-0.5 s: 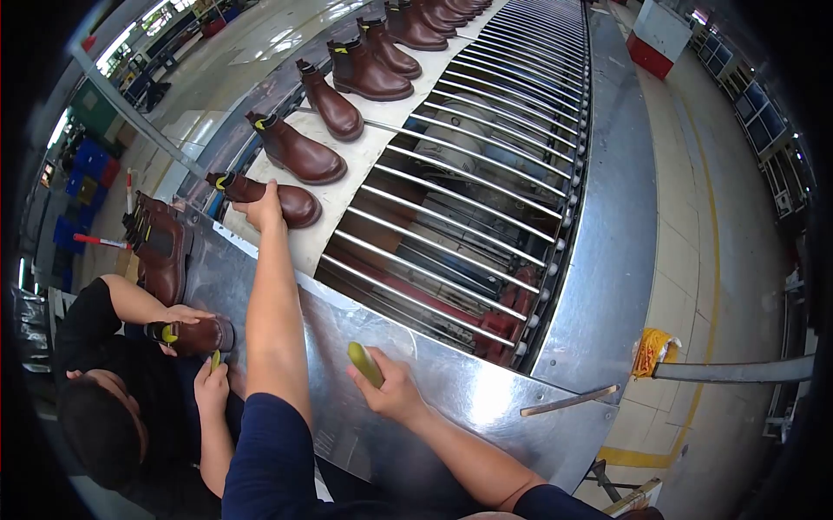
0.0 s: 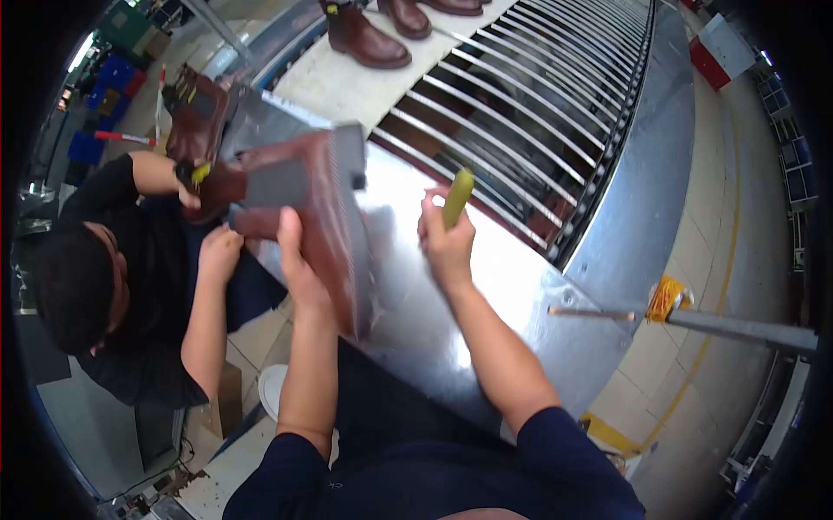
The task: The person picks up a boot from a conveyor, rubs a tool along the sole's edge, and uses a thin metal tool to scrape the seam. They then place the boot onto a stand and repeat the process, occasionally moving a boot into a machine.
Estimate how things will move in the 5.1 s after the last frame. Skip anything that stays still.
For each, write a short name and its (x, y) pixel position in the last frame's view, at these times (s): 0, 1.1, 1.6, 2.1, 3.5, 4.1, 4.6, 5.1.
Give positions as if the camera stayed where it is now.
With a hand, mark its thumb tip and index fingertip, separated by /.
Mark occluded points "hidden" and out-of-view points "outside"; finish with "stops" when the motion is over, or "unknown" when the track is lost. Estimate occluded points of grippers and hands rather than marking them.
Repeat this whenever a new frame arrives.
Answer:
brown leather ankle boot: (316, 214) (376, 324) (381, 332) (397, 410) (398, 402) (425, 417) (419, 407) (401, 405)
olive-green rubbing tool: (456, 203) (445, 260) (456, 375) (506, 412) (475, 371) (546, 428) (520, 409) (439, 340)
left hand: (283, 208)/(334, 187) (366, 325)/(371, 315) (365, 322)/(370, 314) (388, 423)/(381, 392) (391, 417)/(382, 380) (400, 421)/(421, 414) (391, 412)/(412, 402) (389, 417)/(409, 408)
right hand: (424, 201)/(425, 194) (444, 225)/(426, 240) (448, 356)/(426, 356) (485, 394)/(474, 388) (475, 344)/(454, 359) (543, 411)/(520, 400) (505, 392)/(491, 385) (409, 332)/(416, 319)

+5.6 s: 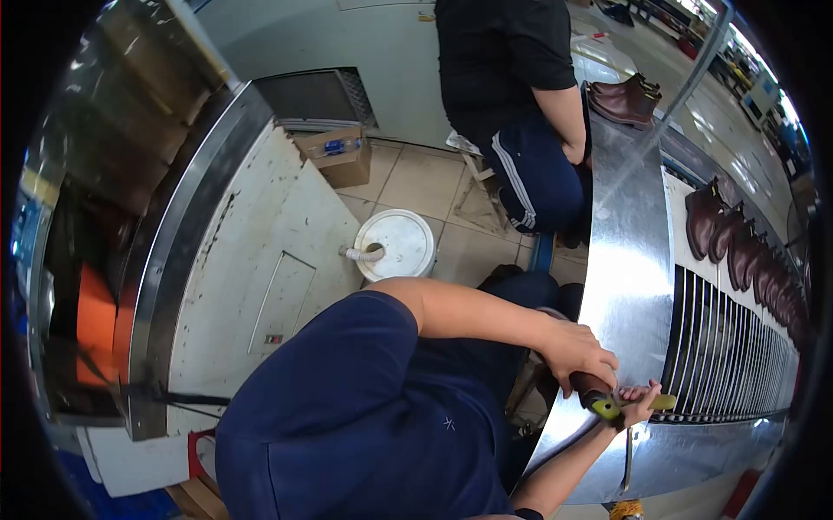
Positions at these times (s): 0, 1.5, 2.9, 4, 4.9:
brown leather ankle boot: (591, 389) (172, 124) hidden hidden hidden
left hand: (568, 392)/(609, 384) (175, 98)/(149, 106) (619, 139)/(634, 140) (550, 136)/(540, 140) (569, 120)/(568, 132)

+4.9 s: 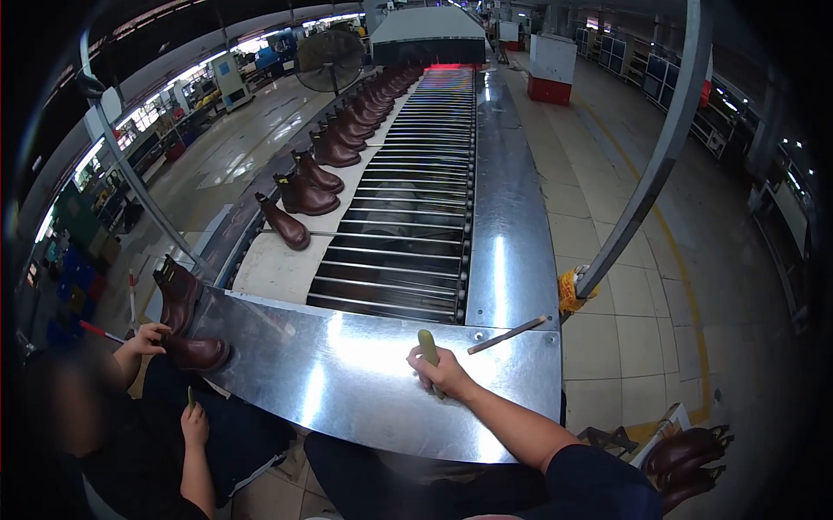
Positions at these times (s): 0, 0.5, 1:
left hand: (187, 404)/(196, 411) (196, 408)/(203, 413) (215, 386)/(223, 385)

